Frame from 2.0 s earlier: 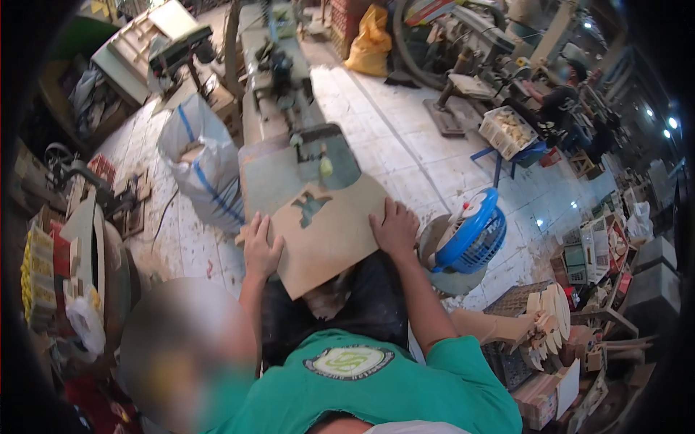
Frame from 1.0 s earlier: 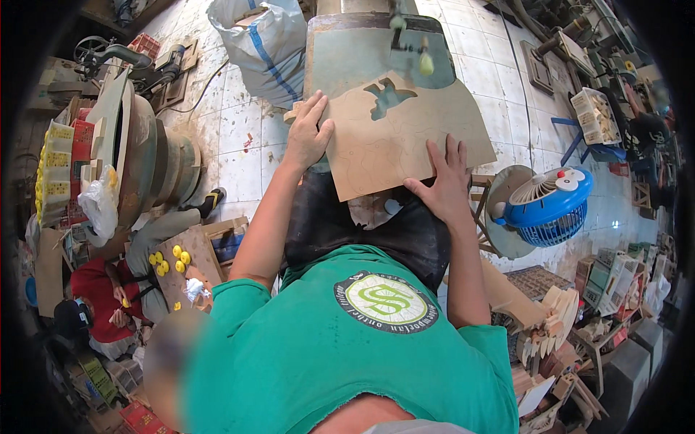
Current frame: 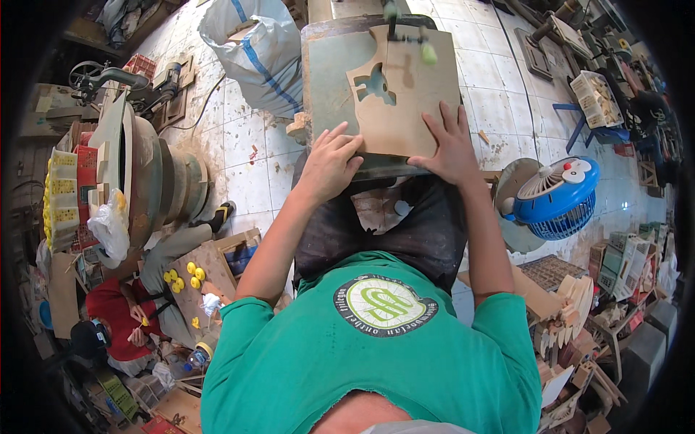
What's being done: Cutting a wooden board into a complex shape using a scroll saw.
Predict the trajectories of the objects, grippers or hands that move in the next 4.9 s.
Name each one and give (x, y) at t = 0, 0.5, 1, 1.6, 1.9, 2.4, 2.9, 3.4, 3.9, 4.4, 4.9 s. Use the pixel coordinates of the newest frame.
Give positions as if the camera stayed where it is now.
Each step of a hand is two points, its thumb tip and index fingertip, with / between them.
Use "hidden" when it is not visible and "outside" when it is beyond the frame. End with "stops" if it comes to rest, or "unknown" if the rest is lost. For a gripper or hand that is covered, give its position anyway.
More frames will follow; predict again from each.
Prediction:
tan wooden board with animal-shaped cutout: (410, 95) (404, 75) (384, 69) (388, 71) (390, 70) (388, 65) (384, 59) (377, 58) (370, 58) (359, 61) (346, 68)
left hand: (360, 162)/(360, 138) (364, 114)/(361, 75) (368, 118)/(349, 90) (364, 108)/(350, 87) (364, 107)/(350, 86) (363, 107)/(349, 88) (360, 101)/(350, 84) (361, 100)/(350, 82) (360, 105)/(351, 92) (361, 112)/(355, 99) (366, 125)/(365, 111)
right hand: (411, 159)/(429, 111) (428, 143)/(428, 96) (378, 141)/(412, 103) (424, 145)/(440, 106) (413, 147)/(430, 107) (375, 128)/(412, 95) (381, 116)/(411, 85) (387, 115)/(409, 80) (382, 114)/(407, 79) (394, 115)/(404, 75) (403, 115)/(395, 69)

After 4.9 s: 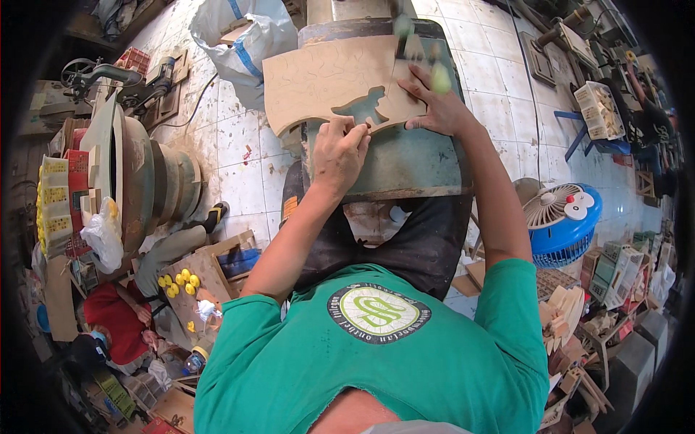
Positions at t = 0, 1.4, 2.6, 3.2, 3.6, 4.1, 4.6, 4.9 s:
tan wooden board with animal-shaped cutout: (345, 78) (358, 66) (382, 60) (389, 61) (389, 60) (378, 54) (347, 60) (337, 66)
left hand: (365, 142)/(364, 127) (352, 119)/(342, 97) (347, 100)/(348, 76) (347, 92)/(354, 70) (348, 90)/(358, 68) (344, 97)/(350, 73) (346, 120)/(342, 92) (350, 128)/(341, 100)
right hand: (405, 130)/(398, 80) (394, 122)/(409, 79) (389, 121)/(414, 87) (389, 118)/(416, 88) (387, 115)/(417, 87) (390, 113)/(412, 80) (396, 109)/(397, 71) (397, 109)/(392, 72)

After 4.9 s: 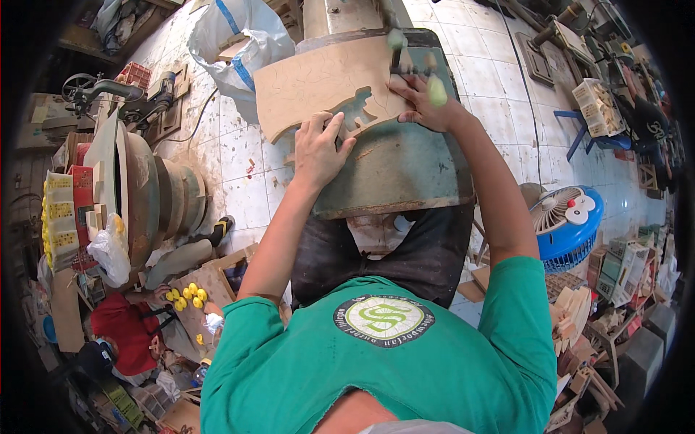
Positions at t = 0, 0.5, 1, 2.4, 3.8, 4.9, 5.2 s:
tan wooden board with animal-shaped cutout: (335, 80) (332, 80) (338, 72) (404, 69) (436, 99) (445, 123) (447, 125)
left hand: (350, 142)/(340, 115) (351, 140)/(340, 113) (348, 133)/(339, 105) (406, 132)/(356, 90) (398, 157)/(382, 119) (368, 144)/(377, 122) (368, 147)/(375, 124)
right hand: (396, 120)/(389, 83) (397, 117)/(388, 80) (396, 115)/(394, 81) (441, 92)/(463, 77) (452, 104)/(469, 88) (473, 131)/(487, 136) (454, 184)/(477, 150)

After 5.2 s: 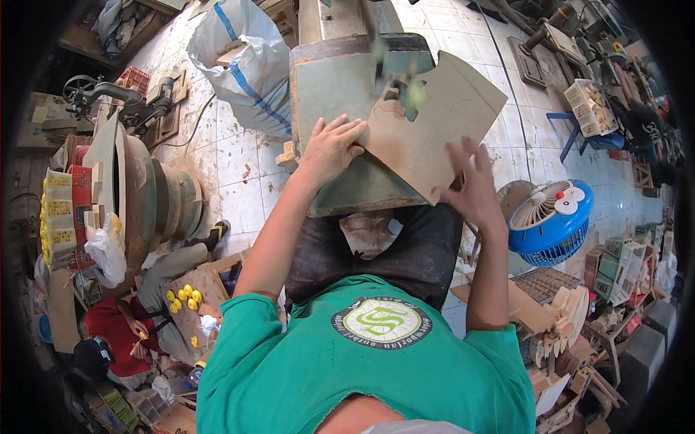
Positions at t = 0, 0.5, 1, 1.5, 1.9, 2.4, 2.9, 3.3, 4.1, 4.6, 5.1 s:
tan wooden board with animal-shaped cutout: (434, 125) (436, 131) (434, 137) (434, 138) (433, 129) (432, 120) (430, 106) (427, 101) (407, 78) (399, 71) (377, 65)
left hand: (358, 148)/(365, 125) (352, 139)/(362, 121) (344, 133)/(359, 116) (345, 130)/(357, 114) (344, 130)/(358, 114) (351, 131)/(359, 113) (356, 134)/(360, 113) (356, 135)/(369, 93) (376, 140)/(360, 94) (378, 139)/(362, 86) (387, 136)/(349, 89)
right hand: (443, 182)/(465, 148) (419, 217)/(423, 170) (391, 221)/(409, 179) (391, 215)/(408, 178) (408, 208)/(418, 169) (421, 200)/(423, 158) (425, 188)/(426, 145) (400, 156)/(420, 129) (414, 137)/(426, 112) (394, 135)/(405, 108) (399, 126)/(404, 99)

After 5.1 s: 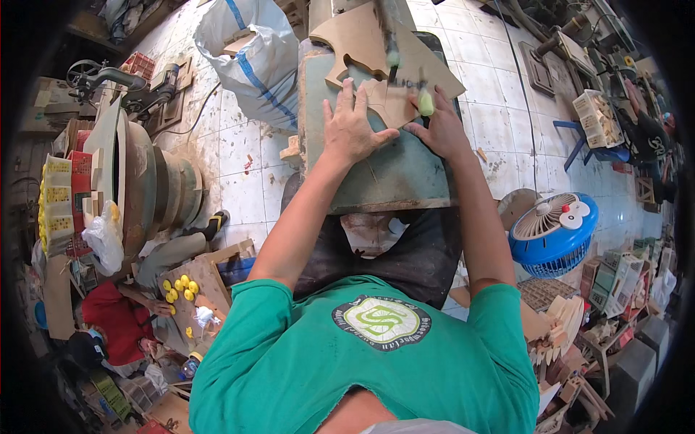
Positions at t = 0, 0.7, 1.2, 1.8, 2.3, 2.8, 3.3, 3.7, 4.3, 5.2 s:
tan wooden board with animal-shaped cutout: (389, 63) (381, 61) (385, 57) (395, 58) (400, 58) (410, 63) (418, 64) (422, 67) (422, 67) (434, 73)
left hand: (395, 136)/(359, 86) (395, 130)/(357, 85) (394, 129)/(359, 81) (391, 128)/(361, 78) (377, 102)/(345, 72) (380, 98)/(355, 65) (382, 97)/(362, 61) (383, 96)/(365, 59) (383, 97)/(361, 59) (381, 91)/(373, 66)
right hand: (407, 126)/(414, 99) (409, 120)/(409, 90) (408, 121)/(410, 91) (405, 122)/(418, 95) (404, 121)/(404, 94) (403, 122)/(406, 95) (401, 123)/(408, 98) (401, 124)/(411, 97) (404, 127)/(394, 84) (398, 125)/(400, 89)

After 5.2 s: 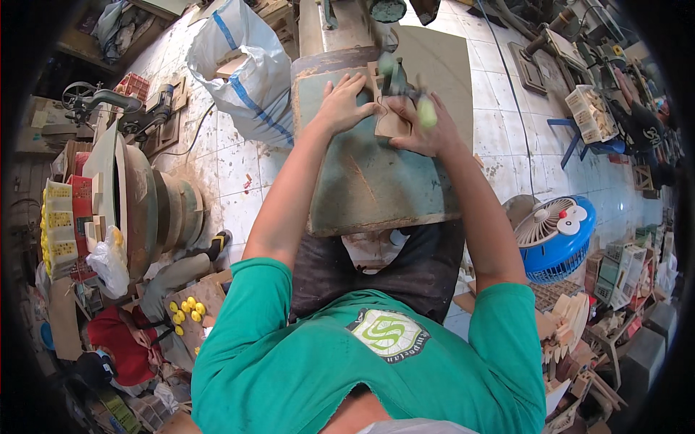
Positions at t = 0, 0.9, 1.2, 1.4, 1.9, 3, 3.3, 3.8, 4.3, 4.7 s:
tan wooden board with animal-shaped cutout: (426, 87) (442, 105) (444, 105) (447, 105) (450, 114) (456, 128) (459, 134) (459, 139) stops
left hand: (374, 108)/(366, 83) (371, 132)/(370, 131) (371, 132)/(370, 131) (372, 129)/(370, 129) (371, 127)/(370, 126) (371, 126)/(369, 124) stops
right hand: (393, 142)/(393, 105) (396, 143)/(404, 104) (398, 148)/(409, 112) (398, 147)/(410, 113) (397, 146)/(403, 106) (399, 156)/(408, 114) (397, 156)/(409, 116) stops

